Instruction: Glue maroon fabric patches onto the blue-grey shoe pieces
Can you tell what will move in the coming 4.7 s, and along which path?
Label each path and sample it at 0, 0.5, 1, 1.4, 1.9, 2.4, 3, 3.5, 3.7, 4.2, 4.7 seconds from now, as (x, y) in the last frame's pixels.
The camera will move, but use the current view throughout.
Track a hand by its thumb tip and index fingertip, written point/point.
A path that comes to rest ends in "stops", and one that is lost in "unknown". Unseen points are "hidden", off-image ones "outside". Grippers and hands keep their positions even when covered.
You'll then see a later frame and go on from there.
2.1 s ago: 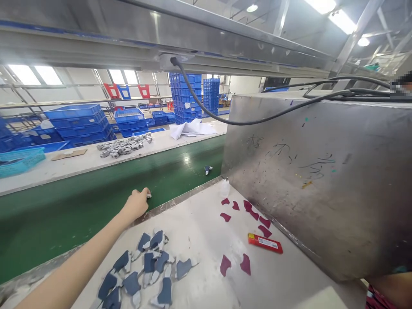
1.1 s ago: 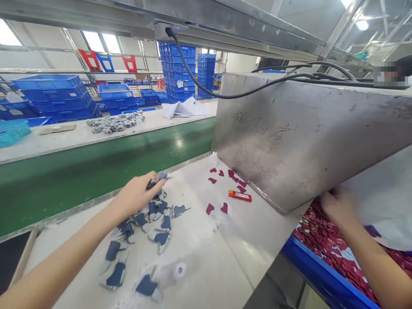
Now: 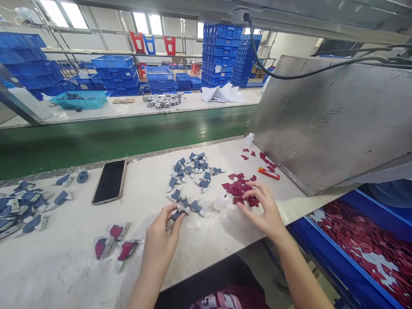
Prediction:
translucent glue bottle: (221, 203) (220, 210) (211, 223) (208, 220) (212, 219) (212, 219) (214, 222) (206, 223) (204, 222) (201, 223) (209, 223)
blue-grey shoe piece: (176, 215) (178, 219) (182, 222) stops
left hand: (183, 216)/(180, 209) (183, 225)/(180, 217) stops
right hand: (238, 203)/(239, 198) (217, 219)/(215, 202) (200, 222)/(201, 214) (198, 219)/(198, 213) (200, 217)/(200, 211) (202, 216)/(201, 211) (205, 218)/(204, 216) (197, 221)/(197, 216) (195, 221)/(195, 215) (194, 222)/(192, 215) (202, 220)/(200, 219)

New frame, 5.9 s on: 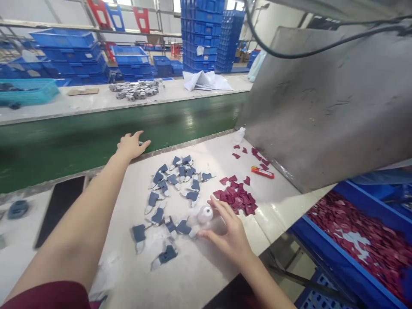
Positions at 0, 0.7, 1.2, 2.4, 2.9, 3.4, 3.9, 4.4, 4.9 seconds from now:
blue-grey shoe piece: (165, 256) (165, 256) (168, 257) (178, 277) (180, 283) (184, 296) (183, 293) (183, 284) (174, 308)
maroon fabric patch: hidden (235, 203) (216, 248) (183, 273) (184, 282) (189, 300) (187, 301) (183, 300) (178, 298)
left hand: (150, 142)/(142, 133) (155, 165)/(155, 159) (167, 266)/(164, 256) (178, 294)/(170, 272) (177, 291)/(167, 275) (189, 305)/(174, 287) (188, 302)/(172, 289) (182, 297)/(172, 284) outside/(167, 290)
right hand: (204, 227)/(211, 198) (236, 203)/(238, 203) (215, 250)/(215, 239) (182, 279)/(183, 273) (189, 280)/(184, 268) (192, 295)/(189, 287) (189, 289)/(180, 287) (183, 289)/(183, 274) outside/(181, 273)

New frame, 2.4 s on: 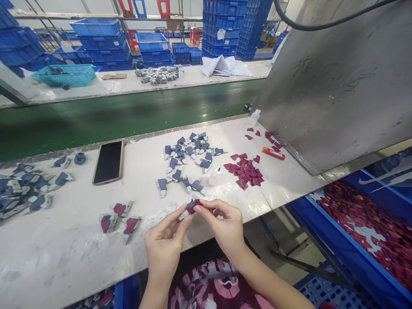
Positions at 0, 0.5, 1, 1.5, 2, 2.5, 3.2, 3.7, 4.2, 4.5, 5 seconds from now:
translucent glue bottle: (216, 177) (216, 177) (216, 177) (216, 177) (216, 177) (216, 177) (216, 177) (216, 177) (216, 177) (216, 177) (222, 186)
blue-grey shoe piece: (192, 207) (194, 209) (198, 212) (197, 211) (196, 209) (191, 218) (188, 220) (184, 217) (104, 225) (115, 236) (115, 236)
blue-grey shoe piece: (248, 106) (248, 106) (248, 106) (248, 106) (248, 106) (248, 106) (248, 106) (248, 106) (248, 106) (248, 106) (170, 105)
maroon fabric patch: (196, 204) (197, 209) (201, 215) (199, 216) (196, 215) (193, 214) (190, 218) (185, 219) (102, 227) (112, 238) (112, 238)
left hand: (192, 217)/(186, 206) (191, 214)/(184, 206) (201, 219)/(190, 209) (200, 219)/(189, 210) (195, 219)/(188, 211) (189, 221)/(185, 212) (191, 223)/(186, 214) (185, 221)/(177, 211) (98, 225)/(97, 226) (130, 148)/(128, 145) (170, 116)/(165, 113)
right hand: (195, 207)/(196, 206) (201, 208)/(197, 200) (203, 212)/(201, 207) (201, 210)/(195, 207) (196, 211)/(196, 206) (192, 226)/(196, 199) (194, 222)/(188, 222) (191, 214)/(185, 211) (214, 199)/(207, 187) (207, 192)/(202, 182) (215, 187)/(215, 176)

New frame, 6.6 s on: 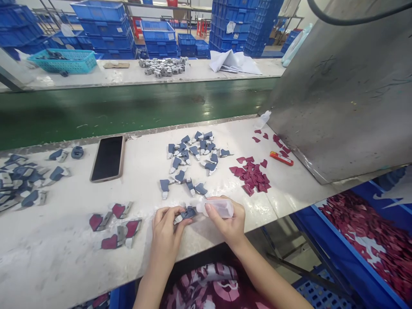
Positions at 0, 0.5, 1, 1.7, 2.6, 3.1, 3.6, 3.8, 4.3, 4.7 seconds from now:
translucent glue bottle: (219, 209) (220, 209) (224, 210) (212, 213) (223, 215) (225, 188) (214, 188) stops
blue-grey shoe piece: hidden hidden (233, 104) (233, 104) (233, 104) (233, 104) (233, 104) (233, 104) (213, 104) (195, 155)
maroon fabric patch: hidden hidden hidden hidden hidden hidden hidden hidden (249, 172) (243, 190)
left hand: (187, 217)/(184, 213) (187, 216)/(184, 213) (187, 217)/(184, 213) (187, 218)/(184, 213) (187, 218)/(183, 215) (189, 219)/(184, 215) (178, 120)/(184, 115) (207, 101)/(205, 99) (211, 113)/(208, 108) (194, 165)/(187, 159)
right hand: (207, 206)/(206, 204) (211, 205)/(210, 205) (218, 206)/(214, 208) (202, 210)/(201, 208) (213, 211)/(212, 210) (226, 189)/(236, 182) (227, 193)/(229, 172) (249, 171)/(251, 165) (250, 175)/(253, 179) (243, 191)/(247, 198)

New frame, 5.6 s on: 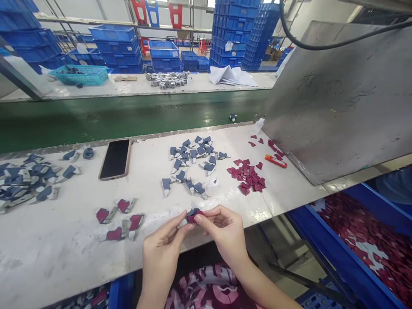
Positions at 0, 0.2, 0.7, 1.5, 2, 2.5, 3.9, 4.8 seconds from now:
blue-grey shoe piece: (192, 215) (192, 215) (194, 215) (195, 218) (194, 218) (191, 216) (184, 230) hidden
blue-grey shoe piece: (232, 118) (232, 118) (232, 118) (232, 118) (232, 118) (232, 118) (232, 118) (144, 126)
maroon fabric patch: (194, 217) (194, 218) (194, 219) (197, 223) (197, 219) (192, 216) (183, 230) hidden
left hand: (190, 223)/(185, 212) (191, 225)/(185, 213) (193, 221)/(187, 212) (198, 224)/(188, 215) (191, 226)/(184, 217) (188, 225)/(188, 214) (181, 227)/(180, 225) (150, 125)/(145, 123)
right hand: (195, 216)/(200, 218) (193, 217)/(198, 218) (202, 218)/(197, 219) (200, 219)/(195, 209) (195, 221)/(191, 208) (193, 213)/(190, 213) (189, 227)/(181, 236) (214, 197)/(209, 185)

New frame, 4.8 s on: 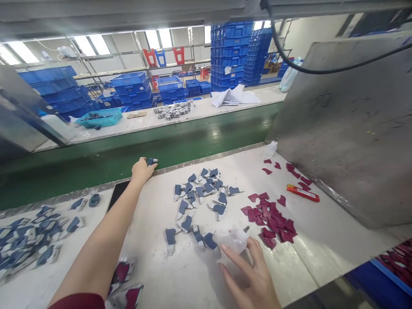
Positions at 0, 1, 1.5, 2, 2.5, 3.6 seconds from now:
translucent glue bottle: (233, 241) (235, 290) (233, 283) (237, 287) (237, 302) (228, 295)
blue-grey shoe piece: (151, 161) (200, 277) stops
left hand: (156, 161)/(151, 158) (196, 281)/(201, 270) stops
right hand: (229, 258)/(221, 245) (222, 279)/(225, 270) (224, 273)/(223, 266) (228, 274)/(227, 269) (229, 287)/(229, 276) (221, 280)/(219, 282)

